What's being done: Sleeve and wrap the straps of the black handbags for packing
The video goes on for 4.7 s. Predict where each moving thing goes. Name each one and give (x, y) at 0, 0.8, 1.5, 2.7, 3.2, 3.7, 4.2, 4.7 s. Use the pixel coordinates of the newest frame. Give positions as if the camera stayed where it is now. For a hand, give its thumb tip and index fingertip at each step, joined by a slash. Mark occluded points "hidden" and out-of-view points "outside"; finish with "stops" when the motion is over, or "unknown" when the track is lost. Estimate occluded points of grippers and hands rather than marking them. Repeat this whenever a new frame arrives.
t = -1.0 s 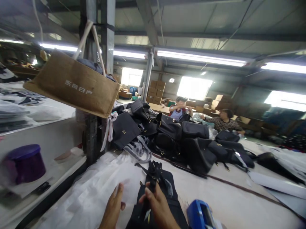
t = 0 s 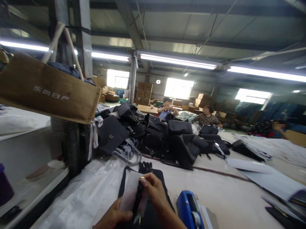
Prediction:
black handbag with straps: (142, 201) (145, 200) (147, 201) (151, 201) (154, 190) (155, 195) (154, 206) (153, 203)
white wrapping sheet: (132, 194) (136, 191) (140, 191) (143, 184) (147, 187) (145, 184) (144, 191) (143, 187)
left hand: (133, 211)/(143, 195) (138, 191)/(144, 196) (145, 181)/(149, 182) (150, 186)/(149, 192) unknown
right hand: (142, 178)/(142, 180) (143, 178)/(144, 178) (145, 176)/(146, 174) (145, 186)/(150, 183) (151, 186)/(150, 187) (148, 180)/(148, 182) (149, 187)/(147, 181) (148, 184)/(149, 186)

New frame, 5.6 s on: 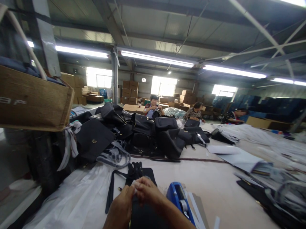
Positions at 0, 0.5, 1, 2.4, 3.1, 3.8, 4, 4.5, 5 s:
black handbag with straps: (142, 204) (147, 206) (151, 212) (147, 212) (140, 206) (134, 200) (135, 199) (139, 210) (132, 215)
white wrapping sheet: (133, 187) (131, 196) (135, 198) (135, 201) (132, 197) (123, 203) (122, 200) (125, 209) (121, 206)
left hand: (131, 195)/(137, 198) (138, 190)/(132, 185) (142, 192)/(137, 190) (143, 193)/(140, 193) (136, 191)/(135, 193) (126, 189)/(130, 189) (127, 186)/(130, 180) (135, 191)/(132, 179) (119, 196)/(127, 204)
right hand: (136, 183)/(136, 186) (138, 188)/(135, 184) (193, 204)/(194, 211) unknown

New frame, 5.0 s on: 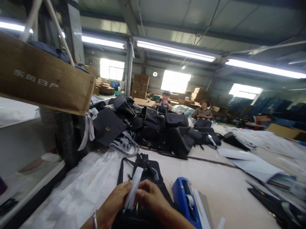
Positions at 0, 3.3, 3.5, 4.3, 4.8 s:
black handbag with straps: (144, 197) hidden (151, 204) (146, 199) (146, 197)
white wrapping sheet: (134, 188) hidden (140, 186) stops
right hand: (137, 188)/(139, 188) outside outside (145, 191)/(139, 188) (143, 190)/(144, 171)

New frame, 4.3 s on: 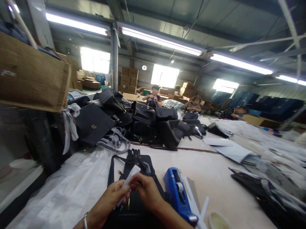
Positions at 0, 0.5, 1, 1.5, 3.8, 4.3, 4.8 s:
white wrapping sheet: (129, 179) (131, 179) (125, 187) (122, 185) (124, 189) stops
left hand: (132, 185)/(131, 192) (133, 181)/(132, 192) (128, 181)/(130, 191) (128, 180)/(130, 191) outside unknown
right hand: (136, 186)/(130, 184) (134, 185)/(135, 167) (133, 185)/(127, 173) (134, 178)/(128, 174) unknown

